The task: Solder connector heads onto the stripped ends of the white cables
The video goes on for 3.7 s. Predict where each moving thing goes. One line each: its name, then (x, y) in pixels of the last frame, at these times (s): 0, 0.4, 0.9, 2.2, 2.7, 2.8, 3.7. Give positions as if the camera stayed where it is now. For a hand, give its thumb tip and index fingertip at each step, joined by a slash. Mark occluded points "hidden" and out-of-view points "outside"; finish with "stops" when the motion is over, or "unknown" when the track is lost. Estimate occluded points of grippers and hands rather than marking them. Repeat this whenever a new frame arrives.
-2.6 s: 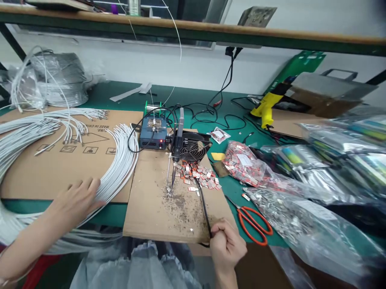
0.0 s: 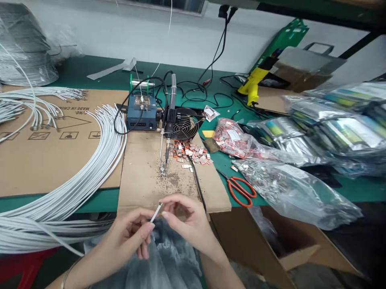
white cable: (155, 215) (163, 227) (159, 219) (126, 206) (129, 197) (129, 197) (131, 199)
left hand: (155, 223)/(160, 219) (161, 232)/(165, 236) (158, 222)/(162, 227) (162, 171)/(159, 173) (163, 171)/(159, 176) (163, 171)/(159, 176) (162, 171)/(165, 172)
right hand: (162, 211)/(159, 204) (168, 219)/(169, 228) (193, 197)/(196, 196) (177, 168)/(177, 171) (166, 167)/(169, 168) stops

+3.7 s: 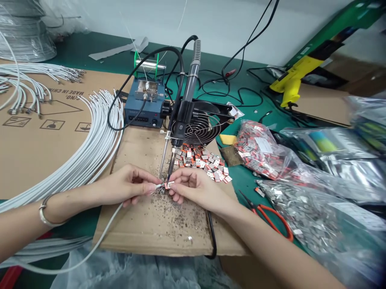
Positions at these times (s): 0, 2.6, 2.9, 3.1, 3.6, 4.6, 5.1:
white cable: (109, 226) hidden (111, 233) (110, 229) (114, 221) (111, 226) (109, 227)

